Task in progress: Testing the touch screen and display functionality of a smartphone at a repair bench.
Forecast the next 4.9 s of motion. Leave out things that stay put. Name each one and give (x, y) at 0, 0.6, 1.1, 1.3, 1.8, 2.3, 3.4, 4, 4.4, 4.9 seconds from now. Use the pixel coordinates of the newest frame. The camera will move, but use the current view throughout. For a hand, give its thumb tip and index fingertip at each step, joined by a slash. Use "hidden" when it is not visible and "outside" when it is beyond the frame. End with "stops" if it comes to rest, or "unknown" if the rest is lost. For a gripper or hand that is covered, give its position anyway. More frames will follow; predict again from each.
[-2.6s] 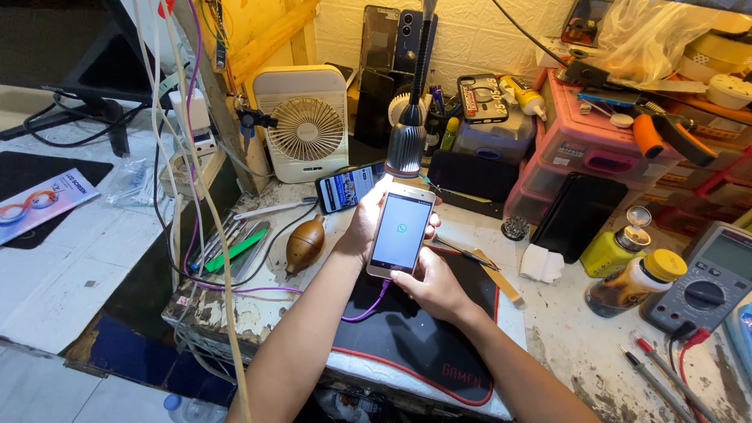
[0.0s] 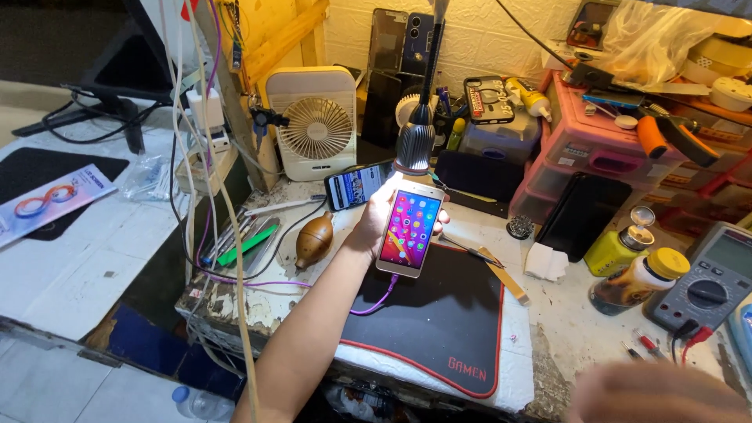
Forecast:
gold smartphone: (409, 229) (402, 226) (406, 227) (404, 225) (403, 226) (408, 220) (410, 222) (404, 222) (362, 195) (345, 191)
left hand: (397, 174)/(440, 197) (397, 166)/(434, 187) (398, 172)/(437, 187) (394, 172)/(435, 186) (388, 170)/(436, 192) (395, 183)/(443, 204) (399, 188)/(441, 201) (398, 171)/(436, 190) (331, 147)/(385, 164) (305, 148)/(366, 155)

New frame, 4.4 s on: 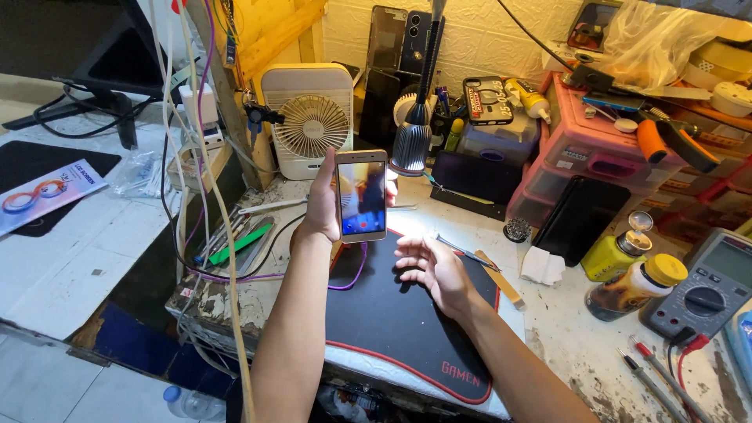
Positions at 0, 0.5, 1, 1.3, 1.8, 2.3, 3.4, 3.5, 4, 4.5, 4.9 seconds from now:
gold smartphone: (362, 196) (344, 192) (343, 193) (343, 193) (341, 192) (340, 191) (353, 196) (353, 197) (354, 198) (360, 202) (391, 227)
left hand: (332, 147)/(386, 165) (305, 148)/(367, 156) (301, 152)/(368, 160) (298, 151)/(367, 160) (302, 151)/(365, 159) (297, 148)/(366, 159) (329, 149)/(380, 171) (329, 149)/(381, 170) (336, 152)/(376, 168) (346, 157)/(383, 171) (394, 181)/(424, 202)
right hand: (427, 235)/(400, 242) (417, 241)/(391, 255) (417, 242)/(391, 257) (416, 242)/(391, 259) (416, 242)/(390, 259) (414, 243)/(390, 259) (414, 244)/(390, 259) (415, 244)/(391, 260) (413, 244)/(389, 260) (414, 244)/(390, 258) (401, 268)/(391, 270)

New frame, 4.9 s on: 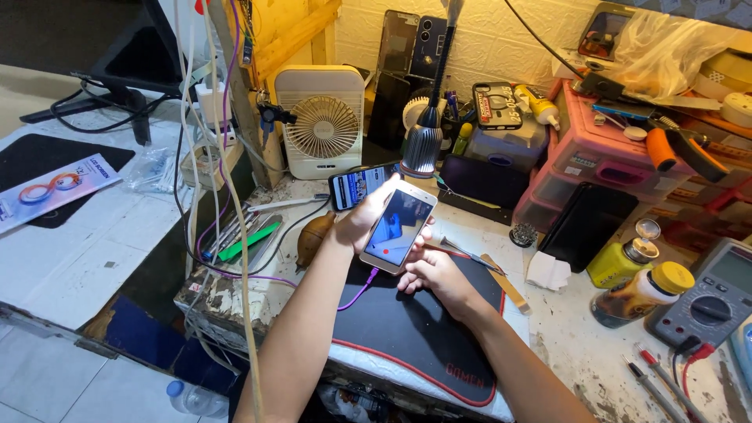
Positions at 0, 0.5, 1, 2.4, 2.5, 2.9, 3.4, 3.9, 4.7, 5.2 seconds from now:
gold smartphone: (398, 227) (405, 229) (404, 224) (399, 217) (388, 209) (370, 198) stops
left hand: (403, 181)/(432, 203) (410, 177)/(440, 209) (400, 171)/(435, 198) (385, 166)/(420, 191) (373, 159)/(410, 182) (345, 159)/(387, 167) (343, 160)/(383, 165) (343, 159)/(383, 165) (342, 154)/(396, 170) (340, 161)/(377, 166)
right hand: (407, 268)/(397, 270) (399, 266)/(396, 275) (412, 252)/(404, 267) (423, 243)/(433, 210) (422, 245)/(431, 212) (416, 249)/(424, 217) (411, 251)/(415, 219) (410, 251)/(411, 222) (410, 250)/(407, 222) (409, 251)/(405, 224)

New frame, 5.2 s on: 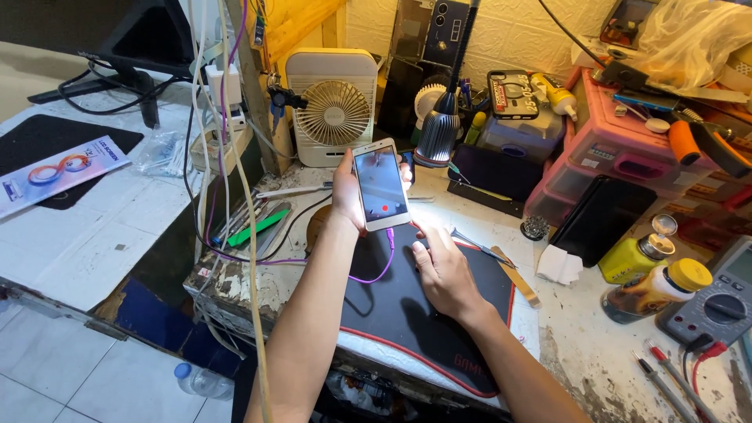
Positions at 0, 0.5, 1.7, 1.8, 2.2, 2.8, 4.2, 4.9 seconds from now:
gold smartphone: (381, 184) (385, 187) (385, 195) (385, 196) (387, 196) (392, 197) stops
left hand: (350, 149)/(387, 154) (360, 148)/(401, 160) (358, 160)/(394, 169) (357, 161)/(394, 170) (365, 149)/(401, 174) (376, 143)/(407, 173) (373, 147)/(410, 166) (377, 159)/(412, 174)
right hand: (419, 242)/(415, 215) (417, 242)/(412, 219) (414, 244)/(410, 226) (413, 244)/(409, 226) (408, 248)/(404, 238) (407, 251)/(403, 245) (404, 256)/(403, 248) (412, 250)/(404, 220)

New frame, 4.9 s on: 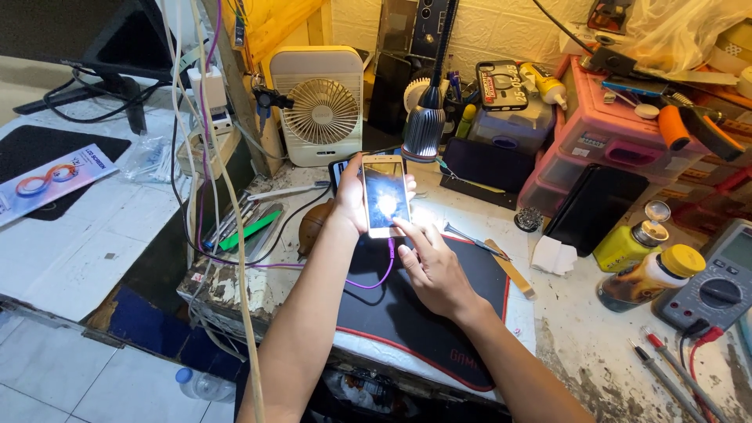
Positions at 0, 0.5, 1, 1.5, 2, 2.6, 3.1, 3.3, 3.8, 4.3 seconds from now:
gold smartphone: (385, 195) (387, 196) (386, 196) (386, 197) (386, 196) (402, 203) (402, 204) stops
left hand: (367, 157)/(402, 170) (367, 155)/(406, 172) (365, 154)/(403, 169) (366, 154)/(401, 167) (368, 155)/(402, 167) (388, 153)/(416, 169) (389, 151)/(418, 169) (390, 152)/(418, 169) (389, 151)/(419, 170) (395, 152)/(429, 171)
right hand: (403, 246)/(395, 217) (403, 247)/(398, 211) (403, 247)/(400, 210) (403, 248)/(399, 211) (403, 249)/(400, 213) (414, 239)/(418, 231) (421, 235)/(416, 232) (420, 235)/(416, 232) (420, 237)/(416, 239) (419, 236)/(417, 242)

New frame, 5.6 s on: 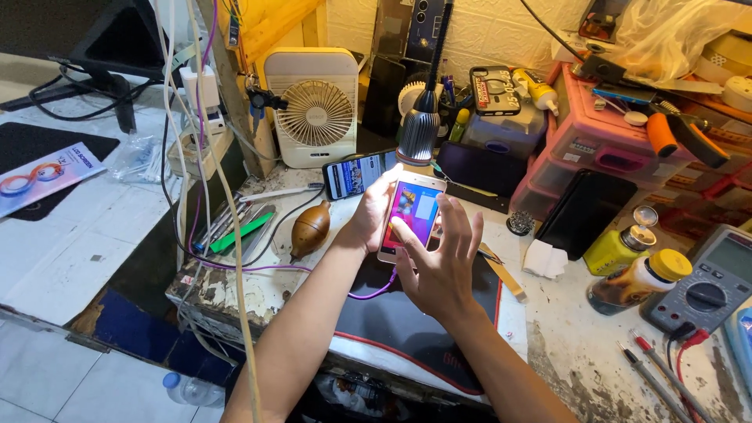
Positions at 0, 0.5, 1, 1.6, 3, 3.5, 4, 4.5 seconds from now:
gold smartphone: (411, 217) (411, 216) (406, 213) (406, 211) (402, 207) (397, 206) stops
left hand: (403, 161)/(430, 179) (405, 159)/(436, 179) (396, 157)/(425, 174) (389, 158)/(419, 172) (386, 154)/(421, 169) (377, 154)/(405, 169) (372, 146)/(401, 164) (374, 146)/(405, 164)
right hand: (402, 247)/(397, 221) (410, 236)/(411, 208) (411, 239)/(413, 212) (424, 232)/(429, 208) (423, 234)/(423, 207) (416, 239)/(415, 216) (408, 247)/(403, 238) (418, 240)/(414, 226)

